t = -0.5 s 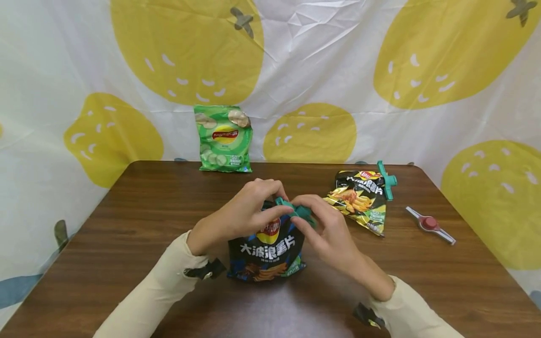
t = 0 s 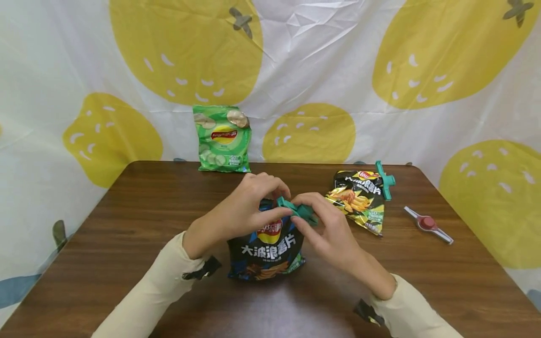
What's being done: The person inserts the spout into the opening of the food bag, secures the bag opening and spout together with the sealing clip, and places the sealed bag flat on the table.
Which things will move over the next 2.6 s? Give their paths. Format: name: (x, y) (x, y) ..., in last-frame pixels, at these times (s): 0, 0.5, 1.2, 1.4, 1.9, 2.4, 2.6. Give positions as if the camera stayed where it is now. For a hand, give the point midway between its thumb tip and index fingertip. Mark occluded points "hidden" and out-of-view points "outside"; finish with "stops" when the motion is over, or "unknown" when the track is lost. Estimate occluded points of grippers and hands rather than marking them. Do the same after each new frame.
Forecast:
blue and black chip bag: (266, 249) (264, 238) (267, 211) (274, 189) (279, 178) (261, 181) (261, 181)
teal sealing clip with spout: (298, 209) (295, 204) (294, 179) (299, 160) (298, 154) (288, 160) (288, 160)
left hand: (291, 205) (259, 206) (259, 182) (265, 166) (265, 153) (246, 159) (228, 157)
right hand: (294, 209) (295, 205) (292, 216) (297, 195) (303, 180) (281, 177) (262, 169)

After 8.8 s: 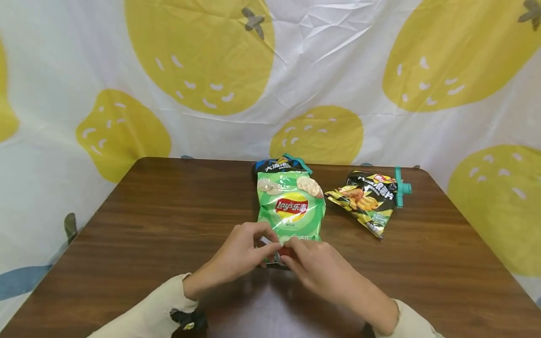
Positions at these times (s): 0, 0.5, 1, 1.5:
grey sealing clip: (271, 249) (278, 278) (276, 287) (273, 287)
red capped spout: (286, 252) (304, 251) (315, 236) hidden
left hand: (281, 240) (282, 253) (272, 265) unknown
right hand: (285, 252) (299, 250) (311, 233) unknown

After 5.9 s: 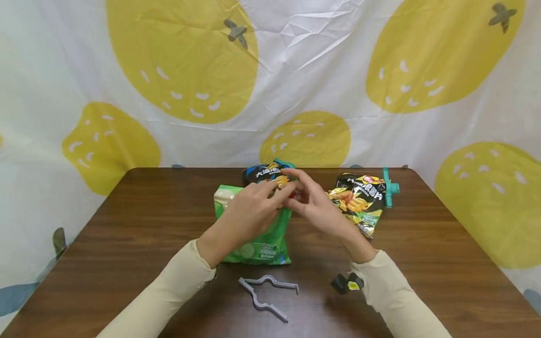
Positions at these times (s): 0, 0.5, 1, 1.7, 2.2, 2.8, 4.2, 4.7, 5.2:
green chip bag: (258, 233) (248, 230) (246, 228) (244, 229) (238, 223) (240, 224) (259, 244) (263, 238) (263, 232)
grey sealing clip: (267, 293) (267, 293) (260, 294) (265, 296) (272, 275) (289, 214) (283, 201) (285, 200) (287, 195)
red capped spout: (294, 192) (281, 192) hidden hidden (264, 176) (266, 179) hidden (296, 203) (300, 199)
left hand: (290, 194) (279, 193) (278, 192) (277, 191) (268, 180) (270, 181) (295, 205) (283, 185) (272, 198)
right hand: (283, 184) (284, 195) (273, 281) (271, 279) (283, 271) (296, 223) (288, 207) (289, 202) (292, 198)

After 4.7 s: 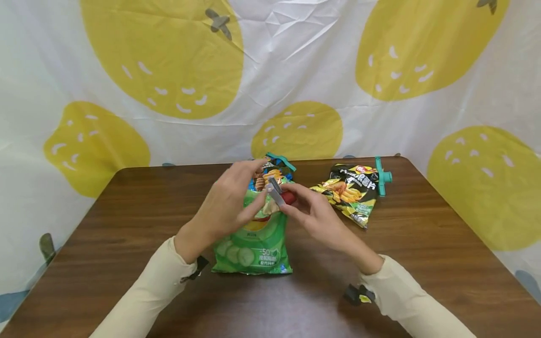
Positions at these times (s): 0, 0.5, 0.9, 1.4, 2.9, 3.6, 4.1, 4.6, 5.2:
grey sealing clip: (276, 194) (278, 189) (275, 194) (275, 196) (274, 202) (276, 201) (282, 206) (274, 203) hidden
red capped spout: (287, 197) (291, 193) (289, 197) (287, 196) (292, 206) (291, 205) (294, 210) (280, 200) hidden
left hand: (273, 179) (263, 192) (271, 189) (277, 190) (277, 204) (258, 189) (243, 231) (234, 228) unknown
right hand: (280, 196) (283, 192) (282, 195) (284, 195) (280, 205) (279, 205) (289, 204) (269, 244) unknown

